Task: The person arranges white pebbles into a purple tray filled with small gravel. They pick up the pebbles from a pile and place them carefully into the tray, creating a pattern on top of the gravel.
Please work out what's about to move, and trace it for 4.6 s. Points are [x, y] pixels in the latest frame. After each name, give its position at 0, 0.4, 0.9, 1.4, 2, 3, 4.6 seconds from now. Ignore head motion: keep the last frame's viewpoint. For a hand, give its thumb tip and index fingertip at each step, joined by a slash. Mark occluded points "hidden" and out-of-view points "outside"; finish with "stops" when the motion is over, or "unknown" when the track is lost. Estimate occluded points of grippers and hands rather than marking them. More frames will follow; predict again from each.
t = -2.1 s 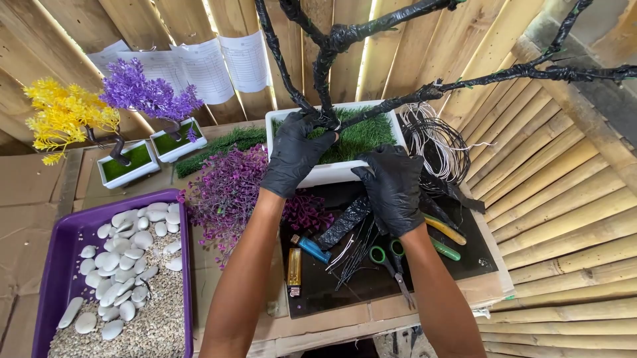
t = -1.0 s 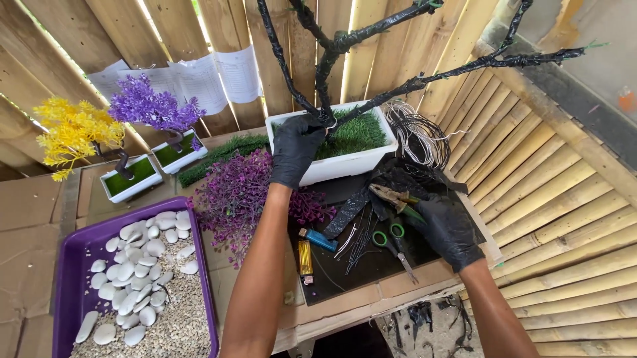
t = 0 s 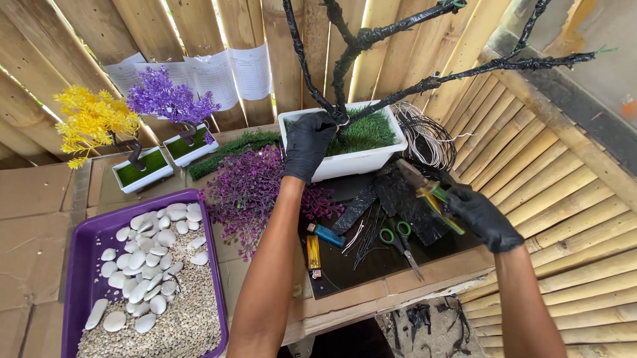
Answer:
pliers with yellow and green handles: [428, 191] [401, 191] [388, 102] [378, 95] [373, 96] [378, 96] [425, 193]
right hand: [438, 201]/[438, 203] [401, 217]/[404, 203] [409, 105]/[403, 117] [392, 94]/[407, 88] [390, 121]/[392, 100] [418, 78]/[382, 89] [440, 212]/[433, 204]

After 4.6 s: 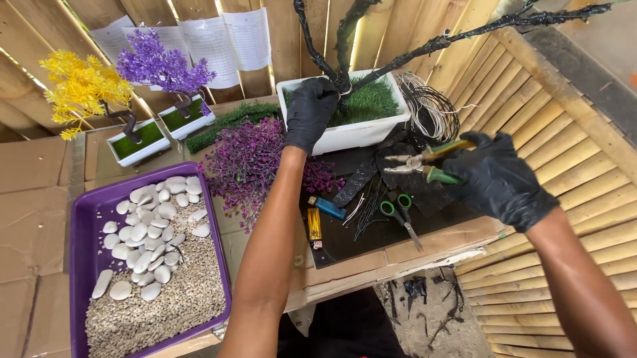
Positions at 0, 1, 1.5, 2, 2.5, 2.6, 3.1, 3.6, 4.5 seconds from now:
pliers with yellow and green handles: [424, 163] [404, 128] [385, 63] [370, 63] [367, 61] [366, 60] [367, 60] [366, 60] [428, 157]
left hand: [335, 92]/[336, 94] [339, 94]/[335, 90] [336, 98]/[339, 83] [336, 96]/[338, 81] [336, 98]/[337, 80] [336, 97]/[337, 80] [333, 96]/[339, 77] [341, 94]/[340, 81] [323, 91]/[327, 89]
right hand: [439, 182]/[432, 175] [426, 144]/[436, 142] [435, 42]/[444, 36] [394, 55]/[399, 41] [398, 72]/[387, 65] [399, 66]/[396, 64] [392, 65]/[395, 54] [380, 55]/[383, 46] [486, 125]/[464, 119]

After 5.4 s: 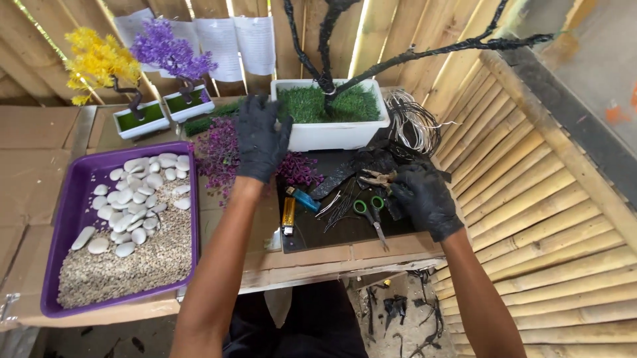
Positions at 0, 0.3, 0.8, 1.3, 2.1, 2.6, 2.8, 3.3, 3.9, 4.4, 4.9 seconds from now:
left hand: [287, 112]/[283, 102] [286, 129]/[284, 117] [286, 130]/[283, 119] [293, 159]/[275, 127] [280, 169]/[266, 143] [276, 138]/[272, 118] [282, 144]/[274, 125] [281, 138]/[269, 114] [280, 138]/[271, 110] [259, 115]/[251, 86] [240, 131]/[228, 109]
right hand: [386, 182]/[392, 172] [375, 126]/[386, 109] [372, 124]/[374, 120] [374, 122]/[379, 121] [365, 126]/[382, 124] [363, 125]/[381, 121] [361, 127]/[379, 122] [365, 127]/[381, 123] stops

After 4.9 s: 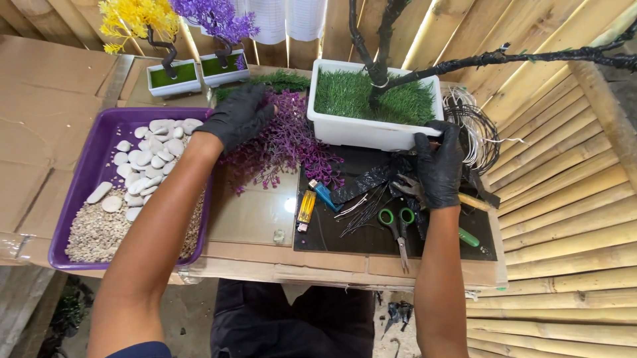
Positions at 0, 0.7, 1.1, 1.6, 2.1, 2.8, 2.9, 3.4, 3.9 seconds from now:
left hand: [272, 110]/[264, 83] [185, 143]/[187, 128] [203, 140]/[193, 126] [189, 134]/[192, 115] [203, 145]/[200, 119] [190, 127]/[200, 122] [193, 128]/[199, 121] stops

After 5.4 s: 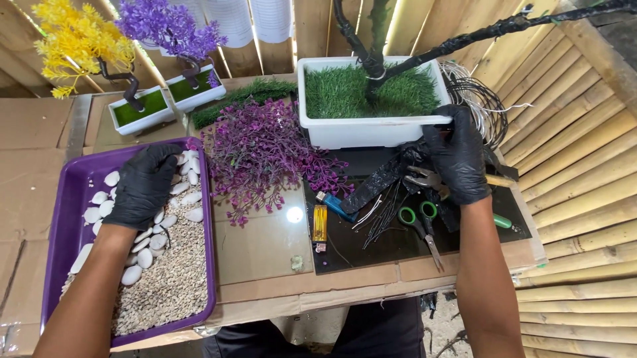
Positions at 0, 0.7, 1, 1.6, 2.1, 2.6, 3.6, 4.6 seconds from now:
left hand: [178, 157]/[183, 150] [177, 159]/[190, 158] [179, 159]/[189, 151] [172, 160]/[177, 157] [154, 174]/[160, 178] [167, 230]/[170, 228] outside [116, 191]/[116, 172]
right hand: [425, 119]/[439, 109] [428, 125]/[440, 116] [428, 125]/[441, 117] [430, 127]/[440, 116] [433, 119]/[437, 103] [273, 226]/[257, 219] [159, 218]/[146, 210] [172, 191]/[165, 179]

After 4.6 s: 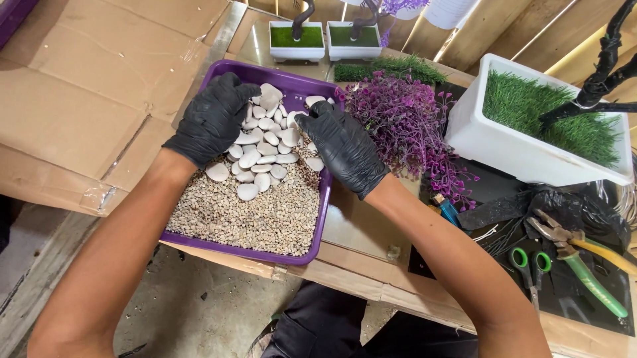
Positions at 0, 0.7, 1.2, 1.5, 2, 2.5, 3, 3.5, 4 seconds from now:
white oval pebble: hidden hidden hidden [338, 97] [395, 102] [451, 106] [508, 111] stops
left hand: [247, 106]/[256, 87] [280, 145]/[283, 110] [273, 127]/[278, 110] [274, 126]/[281, 108] [253, 106]/[266, 96] [244, 97]/[261, 93] [238, 105]/[245, 92] [248, 119]/[243, 111] [244, 116]/[244, 95]
right hand: [303, 129]/[300, 115] [304, 106]/[301, 99] [282, 110]/[289, 119] [351, 98]/[345, 91] [499, 85]/[487, 74] [506, 74]/[498, 74] [278, 138]/[270, 131] [269, 90]/[272, 80] [274, 118]/[273, 113]

